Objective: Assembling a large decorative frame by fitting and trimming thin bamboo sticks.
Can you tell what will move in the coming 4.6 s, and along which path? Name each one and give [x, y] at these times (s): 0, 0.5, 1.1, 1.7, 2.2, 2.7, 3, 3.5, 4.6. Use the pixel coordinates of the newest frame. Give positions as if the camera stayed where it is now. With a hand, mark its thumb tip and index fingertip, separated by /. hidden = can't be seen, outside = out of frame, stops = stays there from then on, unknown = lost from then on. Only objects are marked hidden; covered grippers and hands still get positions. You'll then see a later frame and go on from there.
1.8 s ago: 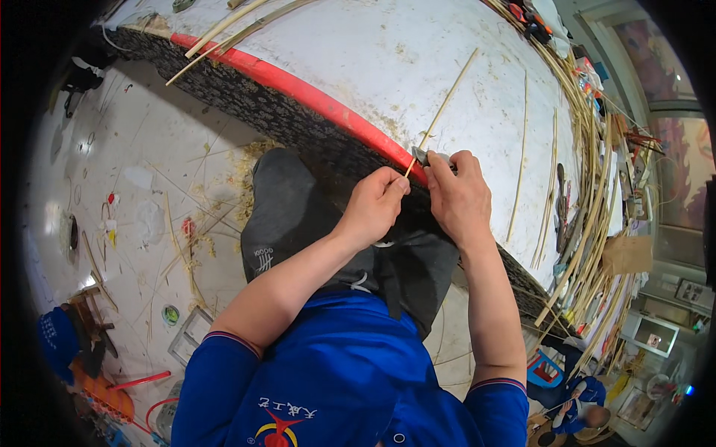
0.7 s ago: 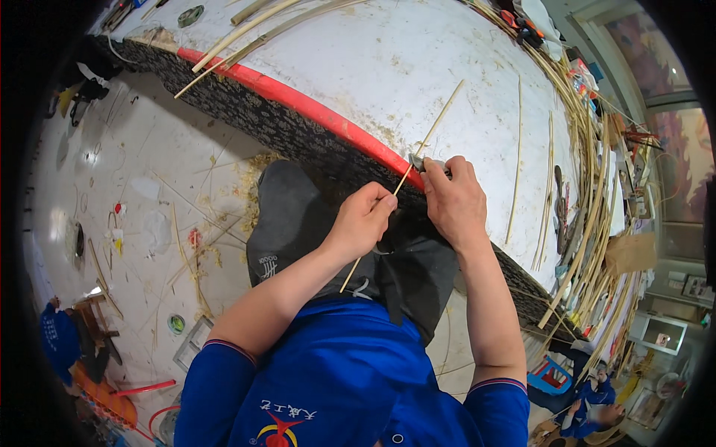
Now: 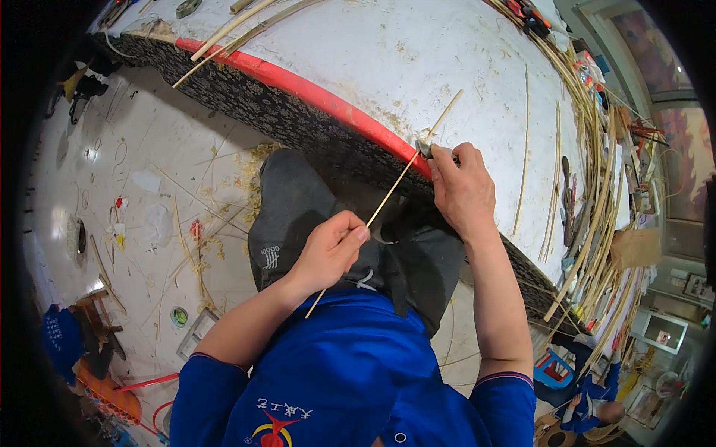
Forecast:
thin bamboo stick: [385, 200] [358, 226] [332, 256] [374, 176] [437, 152] [435, 151] [437, 147] [453, 145] [358, 176]
knife with wrapped handle: [441, 154] [439, 156] [442, 152] [490, 171] [482, 159] [461, 152] [492, 154] stops
left hand: [364, 230]/[363, 239] [330, 261]/[332, 269] [298, 300]/[299, 304] [324, 245]/[318, 247] [422, 175]/[415, 172] [407, 196]/[397, 195] [416, 182]/[407, 182] [408, 147]/[419, 170] [374, 166]/[386, 130]
right hand: [437, 166]/[435, 150] [435, 163]/[435, 151] [436, 160]/[437, 149] [491, 169]/[489, 153] [481, 158]/[482, 150] [455, 159]/[458, 150] [489, 156]/[494, 145] [470, 151]/[464, 136] [492, 163]/[499, 146]

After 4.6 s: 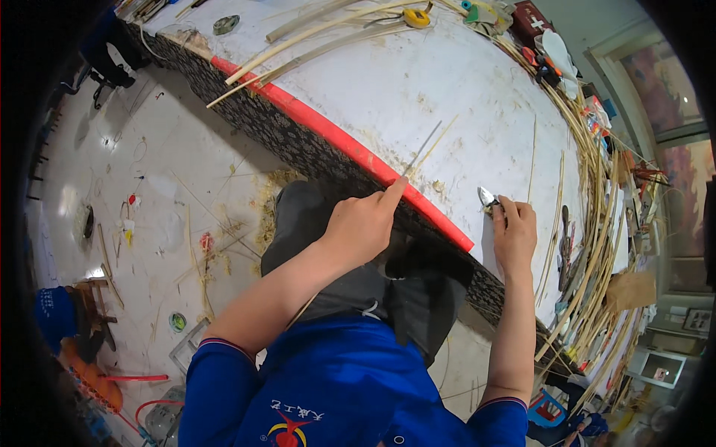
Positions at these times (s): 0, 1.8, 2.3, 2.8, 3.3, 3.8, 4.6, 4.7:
thin bamboo stick: [371, 219] [373, 234] [365, 246] [353, 257] [351, 257] [377, 220] [383, 224] [382, 225]
knife with wrapped handle: [496, 208] [441, 178] [442, 177] [442, 177] [491, 191] [451, 196] [435, 188] [435, 187]
left hand: [386, 211]/[400, 179] [383, 231]/[402, 195] [371, 246]/[390, 207] [354, 266]/[376, 228] [348, 267]/[359, 236] [397, 202]/[393, 197] [400, 210]/[397, 207] [399, 210]/[396, 208]
right hand: [494, 212]/[502, 196] [438, 187]/[438, 173] [438, 186]/[439, 173] [438, 186]/[439, 172] [486, 191]/[487, 180] [450, 199]/[450, 185] [433, 198]/[435, 183] [433, 198]/[435, 183]

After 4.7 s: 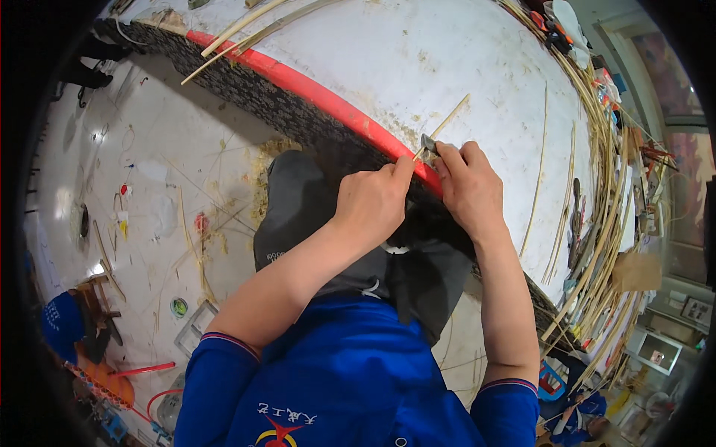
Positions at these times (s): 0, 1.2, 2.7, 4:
thin bamboo stick: [384, 197] [372, 209] [375, 198] [425, 132]
knife with wrapped handle: [442, 154] [446, 152] [517, 175] [499, 158]
left hand: [403, 180]/[399, 178] [374, 210]/[374, 209] [315, 206]/[326, 198] [413, 173]/[414, 181]
right hand: [441, 166]/[442, 150] [441, 163]/[444, 149] [464, 211]/[467, 207] [496, 168]/[499, 149]

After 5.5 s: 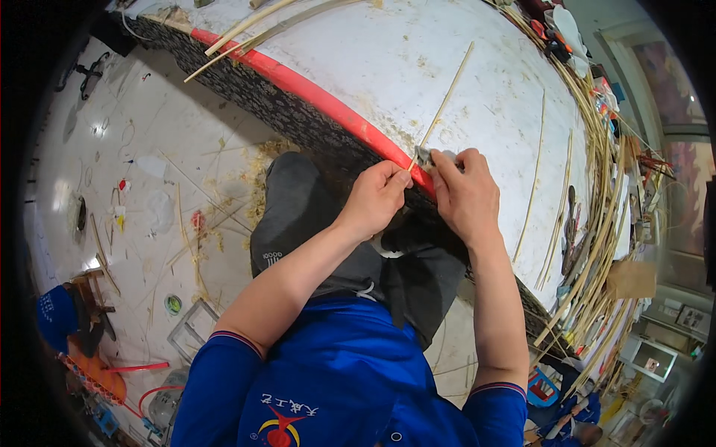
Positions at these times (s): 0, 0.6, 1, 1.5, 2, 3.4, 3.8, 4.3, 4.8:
thin bamboo stick: [426, 136] [427, 137] [423, 141] [410, 163] [405, 167] [369, 217] [354, 236] [340, 253] [337, 225]
knife with wrapped handle: [441, 160] [443, 154] [442, 152] [444, 153] [442, 153] [442, 154] [442, 152] [443, 153] [474, 149]
left hand: [407, 171]/[410, 185] [407, 172]/[410, 185] [400, 181]/[403, 195] [373, 215]/[376, 229] [403, 172]/[402, 182] [348, 248]/[346, 252] [328, 270]/[327, 274] [314, 285]/[313, 289] [289, 289]/[293, 294]
right hand: [436, 176]/[434, 156] [441, 165]/[439, 148] [439, 165]/[440, 149] [440, 165]/[441, 151] [439, 163]/[438, 147] [439, 162]/[440, 149] [440, 161]/[441, 148] [441, 160]/[441, 146] [468, 149]/[468, 135]

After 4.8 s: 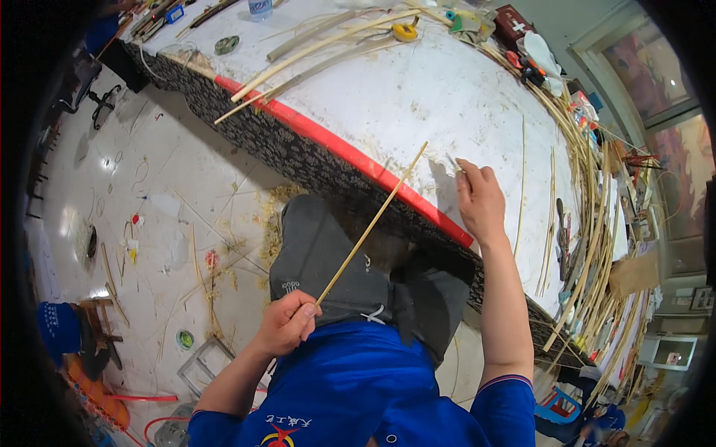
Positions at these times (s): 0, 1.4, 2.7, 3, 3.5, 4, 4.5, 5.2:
thin bamboo stick: [354, 250] [356, 209] [560, 249] [558, 253] [543, 231] [509, 194] [525, 230] [493, 221]
knife with wrapped handle: [465, 177] [501, 174] stops
thin bamboo stick: [522, 190] [522, 190] [522, 190] [524, 189] [521, 204] [478, 175] [514, 187] [519, 184]
left hand: [312, 307]/[316, 312] [328, 265]/[337, 275] [487, 277]/[481, 272] [510, 247]/[495, 237] [490, 251]/[480, 258] [467, 228]/[458, 237] [505, 231]/[495, 241] [505, 171]/[507, 176]
right hand: [460, 177]/[460, 166] [388, 219]/[388, 203] [531, 275]/[521, 286] [523, 292]/[514, 301] [504, 289]/[501, 298] [475, 277]/[476, 283] [492, 290]/[490, 296] [465, 301]/[464, 305]

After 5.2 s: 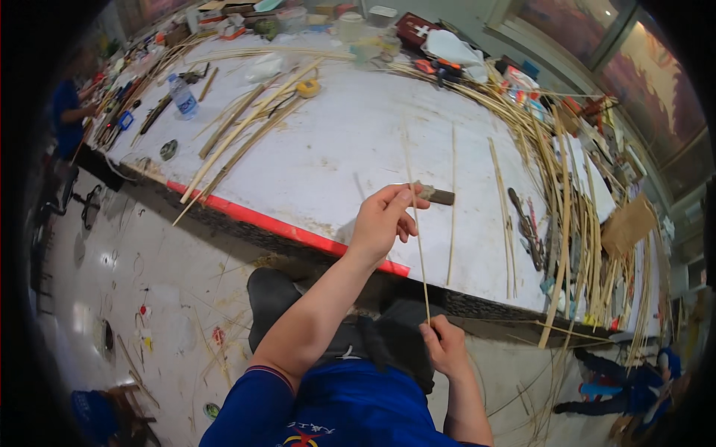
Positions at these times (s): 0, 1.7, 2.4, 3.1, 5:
thin bamboo stick: [420, 244] [319, 317] [325, 316] [325, 317] [317, 333]
knife with wrapped handle: [426, 193] [392, 202] [359, 225] [356, 224] [362, 223]
left hand: [409, 193]/[419, 195] [335, 252]/[338, 258] [339, 248]/[341, 254] [339, 249]/[341, 255] [335, 270]/[337, 278]
right hand: [422, 327]/[425, 330] [395, 208]/[389, 192] [361, 233]/[357, 222] [357, 230]/[356, 219] [361, 226]/[363, 217]

